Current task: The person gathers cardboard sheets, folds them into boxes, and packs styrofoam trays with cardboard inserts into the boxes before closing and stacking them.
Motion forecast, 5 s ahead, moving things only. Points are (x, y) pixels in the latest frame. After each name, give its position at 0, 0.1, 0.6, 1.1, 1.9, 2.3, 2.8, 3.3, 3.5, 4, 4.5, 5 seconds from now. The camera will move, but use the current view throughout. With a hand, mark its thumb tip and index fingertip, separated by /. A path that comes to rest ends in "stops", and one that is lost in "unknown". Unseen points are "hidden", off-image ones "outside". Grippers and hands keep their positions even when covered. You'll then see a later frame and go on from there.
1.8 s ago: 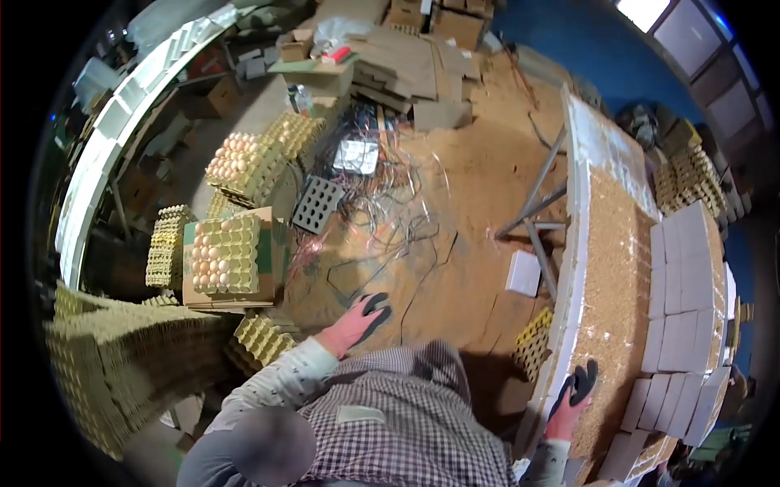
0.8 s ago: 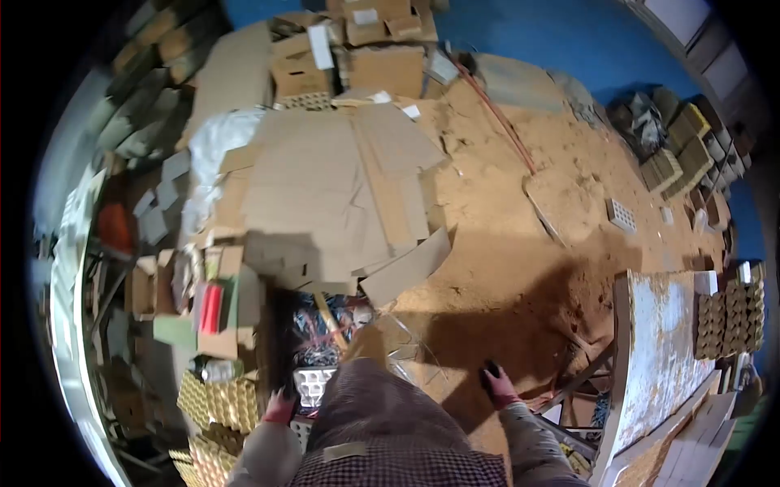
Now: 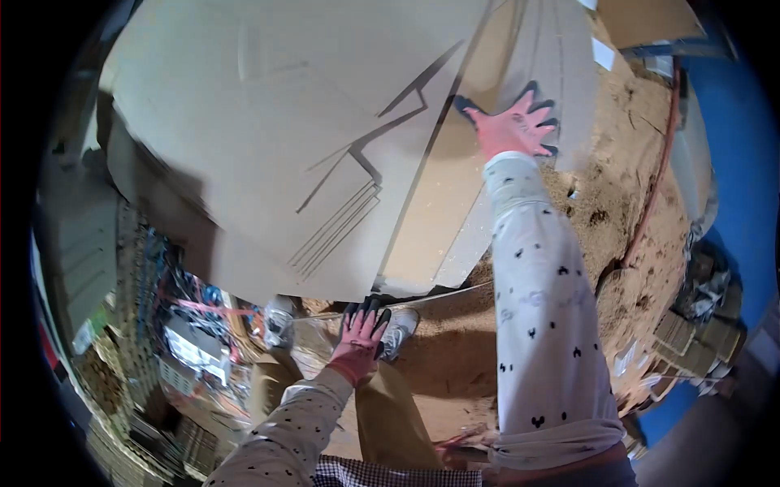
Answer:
stack of flat cardboard sheets: (317, 134) (317, 134) (317, 134) (317, 134) (317, 134) (263, 64) (223, 181) (305, 104) (259, 122) (223, 176) hidden hidden
narrow cardboard strip: (408, 300) (408, 300) (406, 307) (462, 285) (319, 283) (319, 283) (319, 283) (319, 283) (319, 283) hidden hidden hidden
left hand: (379, 349)/(385, 320) (379, 351)/(382, 320) (375, 326)/(381, 311) (418, 335)/(415, 303) (154, 131)/(151, 146) (168, 133)/(179, 129) (159, 274)/(177, 282) (180, 175)/(138, 147) (189, 175)/(145, 160) (134, 343)/(155, 321) unknown
right hand: (470, 109)/(539, 95) (481, 120)/(546, 112) (581, 138)/(595, 141) (615, 164)/(603, 155) (442, 204)/(480, 185) (352, 150)/(369, 144) (306, 185)/(317, 178) (382, 149)/(420, 165) (387, 160)/(393, 155) (406, 259)/(417, 238) unknown

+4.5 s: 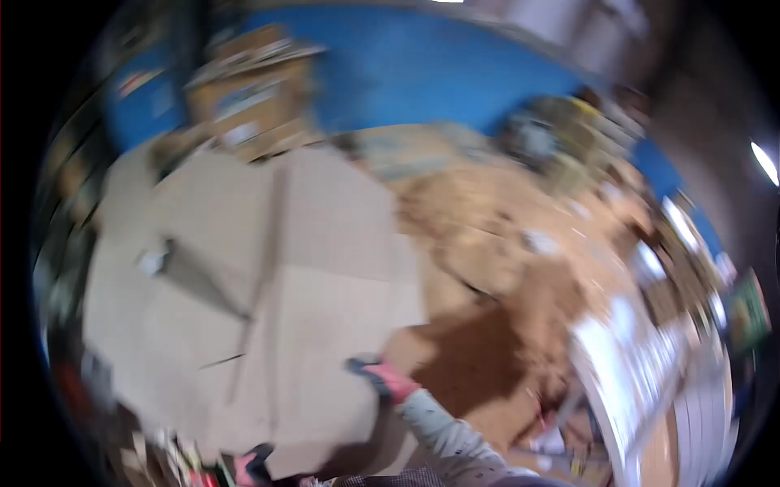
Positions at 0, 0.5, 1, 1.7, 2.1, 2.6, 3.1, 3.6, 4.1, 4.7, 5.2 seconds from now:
stack of flat cardboard sheets: (262, 310) (705, 341) hidden hidden hidden hidden hidden hidden hidden hidden hidden
left hand: (259, 454)/(262, 439) (661, 480)/(661, 466) unknown

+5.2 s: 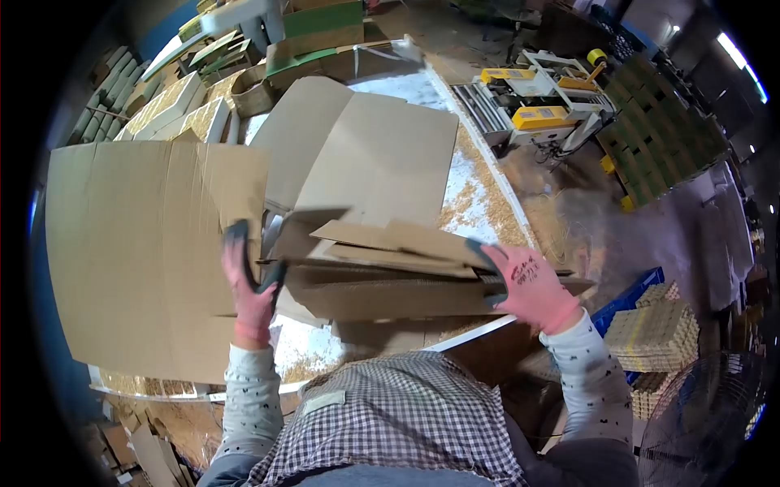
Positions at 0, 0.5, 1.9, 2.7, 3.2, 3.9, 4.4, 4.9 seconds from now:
stack of flat cardboard sheets: (396, 274) (393, 301) (404, 322) (379, 165) (366, 220) (338, 213) (338, 206) (352, 194)
left hand: (278, 270)/(240, 234) (341, 336)/(325, 270) (314, 344)/(306, 306) (269, 197)/(281, 193) (306, 269)/(300, 248) (290, 267)/(273, 238) (329, 240)/(312, 209) (369, 279)/(316, 248)
right hand: (493, 301)/(490, 244) (476, 294)/(461, 238) (506, 304)/(487, 264) (476, 161)/(460, 163) (427, 259)/(439, 243) (396, 238)/(415, 204) (405, 274)/(406, 260) (404, 218)/(403, 171)

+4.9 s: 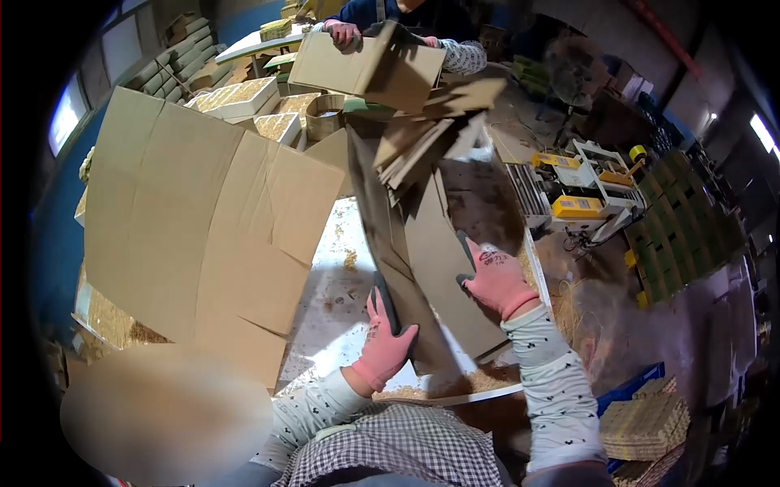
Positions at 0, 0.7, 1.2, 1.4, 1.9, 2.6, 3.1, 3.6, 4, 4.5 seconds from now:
stack of flat cardboard sheets: (420, 250) (423, 283) (454, 351) (457, 341) (456, 348) (470, 362) (541, 340) (461, 350) (498, 343) (452, 360)
left hand: (417, 326)/(375, 287) (378, 316)/(393, 288) (420, 344)/(474, 306) (445, 379)/(480, 385) (438, 346)/(459, 339) (441, 348)/(449, 326) (478, 296)/(512, 243) (377, 328)/(399, 280) (445, 320)/(450, 282) (373, 355)/(379, 332)
right hand: (460, 281)/(467, 240) (505, 375)/(515, 333) (516, 396)/(498, 376) (515, 397)/(506, 379) (528, 401)/(524, 379) (560, 408)/(567, 387) (640, 380)/(653, 343) (578, 443)/(578, 427) (586, 360)/(590, 307) (507, 358)/(500, 316)

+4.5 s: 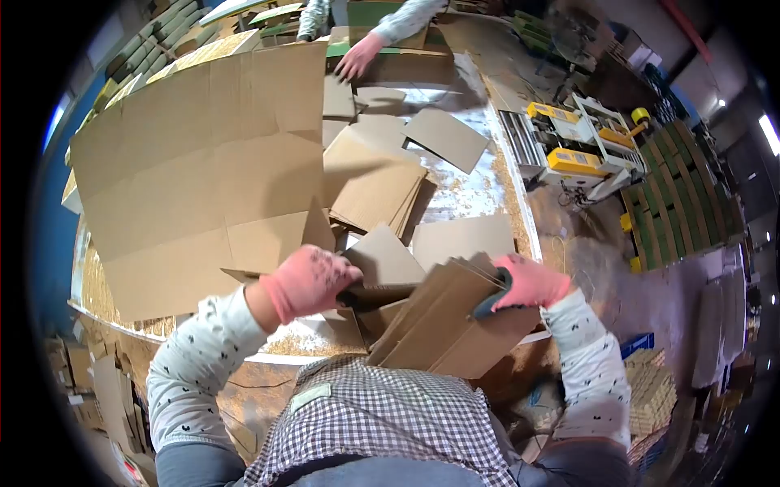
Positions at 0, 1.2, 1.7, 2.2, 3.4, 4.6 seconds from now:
stack of flat cardboard sheets: (427, 310) (423, 323) (466, 267) (394, 300) (364, 359) (414, 181)
left hand: (341, 303)/(347, 278) (309, 362)/(306, 334) (339, 289)/(331, 202) (231, 277)/(236, 244) (273, 366)/(286, 358) (305, 247)/(310, 242)
right hand: (488, 311)/(483, 264) (511, 316)/(515, 281) (551, 255)/(530, 251) (504, 326)/(494, 322) (410, 378)/(391, 351) (483, 269)/(511, 219)

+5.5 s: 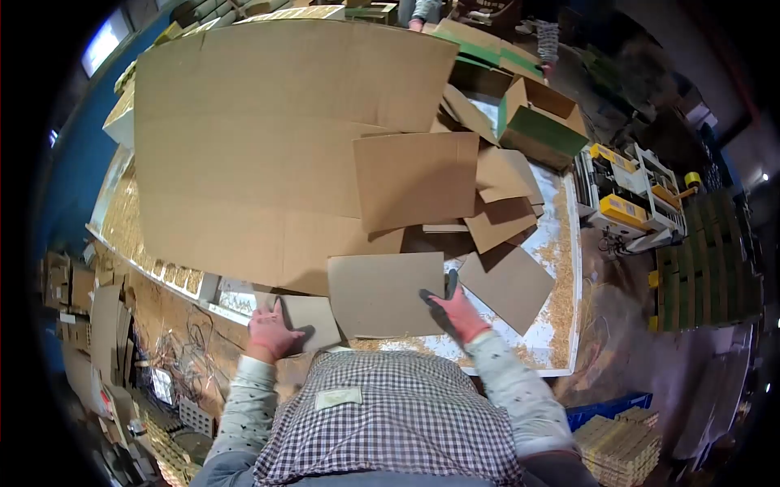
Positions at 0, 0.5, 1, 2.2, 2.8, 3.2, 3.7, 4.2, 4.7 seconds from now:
large creased cardboard sheet: (280, 152) (280, 152) (250, 168) (160, 217) (148, 223) (214, 203) (211, 202) (190, 223) (191, 210)
small cardboard piece: (305, 323) (271, 331) hidden hidden hidden hidden hidden hidden hidden
rectangular cardboard piece: (386, 295) (503, 148) hidden hidden hidden hidden hidden hidden hidden
cardboard flap: hidden hidden hidden hidden (240, 282) (295, 308) hidden hidden hidden
cardboard flap: hidden hidden hidden hidden hidden (243, 259) (219, 283) (405, 135) (304, 156)
left hand: (299, 336)/(275, 298) (254, 353)/(247, 342) (291, 331)/(259, 283) (172, 296)/(180, 284) (180, 305)/(156, 262) (215, 294)/(200, 256) (205, 300)/(207, 289) (199, 329)/(179, 285) (180, 328)/(170, 307)
right hand: (431, 294)/(447, 274) (539, 228)/(521, 219) (434, 258)/(437, 236) (243, 343)/(226, 290) (247, 250)/(241, 234) (332, 303)/(324, 280) (243, 285)/(231, 267) (448, 143)/(456, 144) (276, 244)/(258, 222)

